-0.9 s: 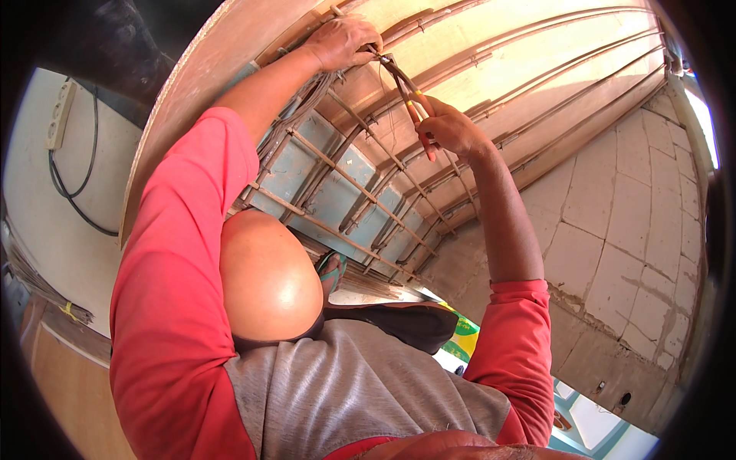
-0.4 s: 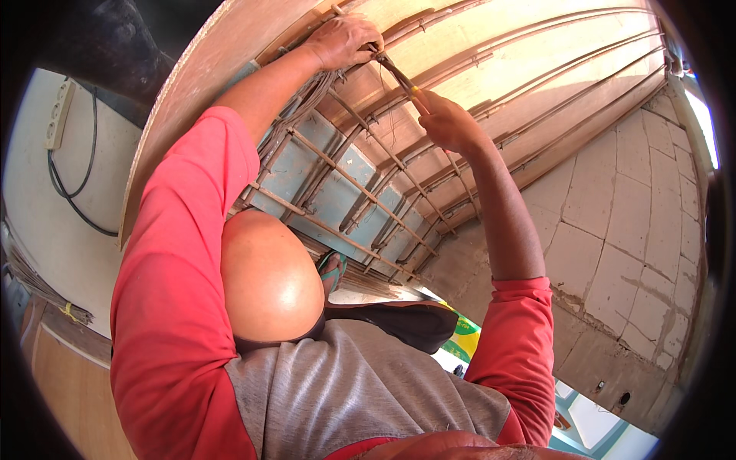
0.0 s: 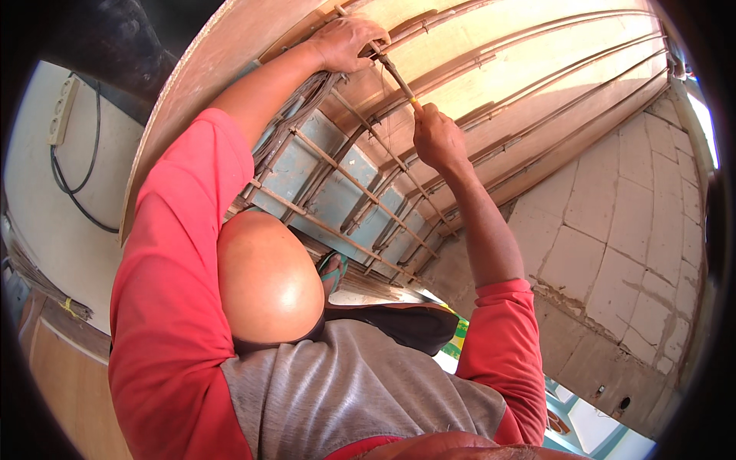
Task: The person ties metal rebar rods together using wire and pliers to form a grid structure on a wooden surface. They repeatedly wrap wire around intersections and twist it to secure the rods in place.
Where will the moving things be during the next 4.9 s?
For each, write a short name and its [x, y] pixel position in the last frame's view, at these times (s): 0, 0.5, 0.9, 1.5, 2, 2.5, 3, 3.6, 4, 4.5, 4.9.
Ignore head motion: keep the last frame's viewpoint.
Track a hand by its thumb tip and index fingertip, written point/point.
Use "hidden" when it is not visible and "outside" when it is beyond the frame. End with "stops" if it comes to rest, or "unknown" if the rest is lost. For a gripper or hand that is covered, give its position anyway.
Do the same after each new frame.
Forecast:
orange-handled pliers: [414, 101] [386, 113] [401, 112] [380, 117] [382, 116] [380, 110] [382, 117] [382, 116] [368, 117] [366, 119] [354, 160]
thin piece of tie wire: [377, 56] hidden hidden hidden hidden hidden hidden hidden hidden [372, 65] [354, 127]
left hand: [369, 56]/[386, 39] [386, 117]/[399, 110] [395, 117]/[390, 113] [375, 123]/[379, 116] [373, 123]/[373, 118] [372, 115]/[387, 110] [360, 113]/[372, 114] [365, 119]/[386, 111] [350, 113]/[358, 110] [375, 77]/[363, 60] [359, 128]/[349, 126]
right hand: [420, 113]/[426, 120] [391, 106]/[379, 121] [399, 130]/[404, 133] [395, 120]/[370, 131] [373, 139]/[383, 146] [354, 118]/[354, 126] [359, 138]/[371, 138] [356, 113]/[353, 122] [345, 129]/[345, 134] [367, 147]/[335, 133] [333, 196]/[347, 166]

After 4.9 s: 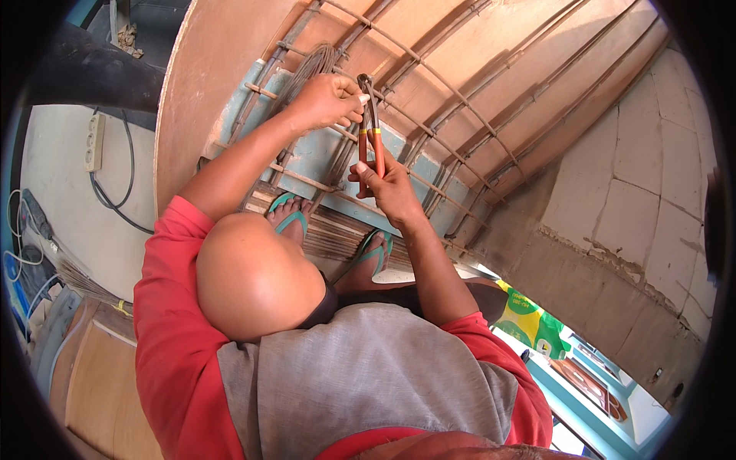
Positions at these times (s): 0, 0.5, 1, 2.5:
orange-handled pliers: [370, 131] [371, 161] [361, 161] [361, 161]
thin piece of tie wire: [363, 99] [361, 91] [367, 83] [324, 6]
left hand: [367, 98]/[360, 100] [358, 96]/[359, 101] [366, 77]/[370, 85] [310, 3]/[316, 8]
right hand: [354, 169]/[367, 139] [379, 191]/[387, 171] [369, 117]/[365, 124] outside

